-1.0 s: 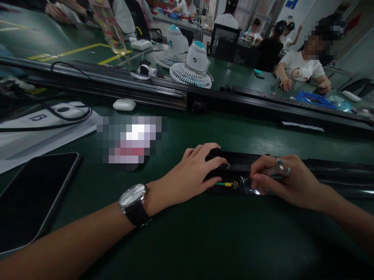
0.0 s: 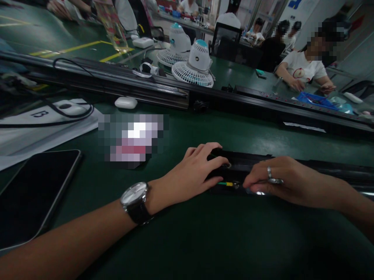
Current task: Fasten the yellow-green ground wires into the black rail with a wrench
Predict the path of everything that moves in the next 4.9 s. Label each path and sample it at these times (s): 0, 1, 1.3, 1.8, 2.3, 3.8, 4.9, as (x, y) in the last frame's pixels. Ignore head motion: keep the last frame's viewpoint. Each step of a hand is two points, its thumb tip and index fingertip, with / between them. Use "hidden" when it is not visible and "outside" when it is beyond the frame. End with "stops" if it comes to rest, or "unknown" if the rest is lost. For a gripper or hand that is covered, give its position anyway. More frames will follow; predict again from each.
small silver socket wrench: (263, 183) (260, 177) (258, 181) (263, 188) (260, 177) (264, 175) (275, 186)
right hand: (254, 193)/(244, 191) (248, 180)/(250, 182) (246, 181)/(246, 185) (255, 196)/(246, 197) (249, 180)/(251, 184) (256, 178)/(254, 180) (264, 187)/(263, 191)

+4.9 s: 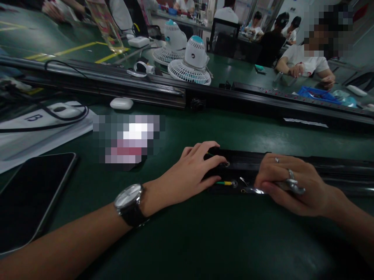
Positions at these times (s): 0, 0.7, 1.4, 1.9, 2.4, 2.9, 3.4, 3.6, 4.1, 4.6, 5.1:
small silver socket wrench: (273, 185) (251, 146) (247, 141) (250, 138) (252, 137) (251, 139) (252, 139) (252, 139) (252, 140) (252, 141) (249, 148)
left hand: (216, 178)/(226, 163) (234, 187)/(238, 189) (241, 185)/(245, 191) (237, 183)/(242, 190) (234, 181)/(234, 180) (236, 184)/(234, 182) (238, 184)/(235, 182) (237, 185)/(235, 182) (236, 184)/(238, 179) (232, 185)/(232, 168) (233, 192)/(231, 154)
right hand: (262, 186)/(261, 190) (241, 144)/(242, 154) (240, 141)/(239, 151) (242, 137)/(240, 145) (244, 135)/(243, 144) (245, 134)/(243, 144) (245, 134)/(244, 144) (245, 133)/(244, 144) (245, 135)/(244, 145) (246, 135)/(245, 146) (237, 151)/(239, 158)

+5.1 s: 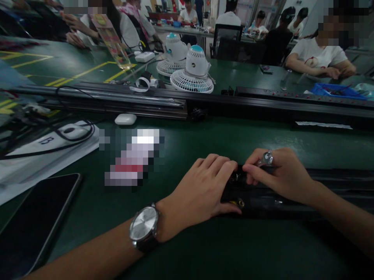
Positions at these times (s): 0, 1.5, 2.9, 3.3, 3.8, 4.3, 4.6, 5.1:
small silver socket wrench: (257, 164) (250, 170) (251, 176) (252, 174) (253, 173) stops
left hand: (241, 214)/(237, 170) (243, 211)/(242, 166) (242, 210)/(246, 155) stops
right hand: (243, 168)/(246, 176) (240, 174)/(243, 185) (240, 177)/(250, 192) (241, 176)/(249, 191) (242, 174)/(242, 184) (243, 172)/(250, 191) (242, 173)/(247, 188) (243, 172)/(250, 188)

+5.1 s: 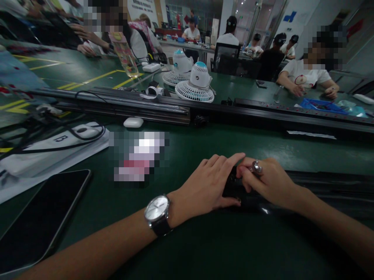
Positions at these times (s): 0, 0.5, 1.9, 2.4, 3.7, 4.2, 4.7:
small silver socket wrench: (250, 170) (249, 171) (247, 172) (242, 173) (246, 173) (248, 169) (250, 170)
right hand: (240, 170)/(246, 185) (240, 171)/(244, 184) (236, 174)/(239, 181) (232, 175)/(235, 185) (238, 174)/(241, 186) (242, 173)/(236, 176) (242, 174)/(239, 181)

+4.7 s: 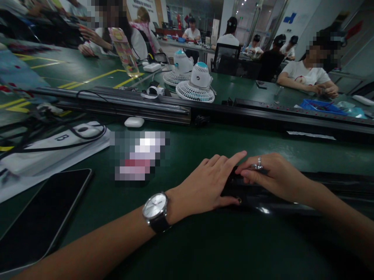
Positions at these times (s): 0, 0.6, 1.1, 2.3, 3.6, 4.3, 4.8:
small silver socket wrench: (250, 170) (253, 164) (253, 161) (251, 159) (249, 162) (241, 166) (236, 167)
left hand: (238, 204)/(245, 154) (238, 200)/(246, 157) (223, 191)/(246, 162) (209, 185)/(239, 158) (206, 170)/(227, 150) stops
right hand: (242, 173)/(240, 181) (245, 169)/(242, 176) (245, 165)/(245, 174) (243, 159)/(241, 167) (246, 171)/(240, 175) (248, 169)/(236, 173) (244, 166)/(235, 172)

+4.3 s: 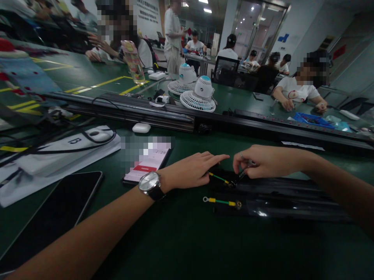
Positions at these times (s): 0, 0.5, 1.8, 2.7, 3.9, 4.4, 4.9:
small silver socket wrench: (243, 172) (239, 172) (253, 175) (251, 180) stops
right hand: (249, 175)/(238, 178) (246, 172)/(237, 177) (247, 178)/(245, 181) (246, 183)/(244, 186) stops

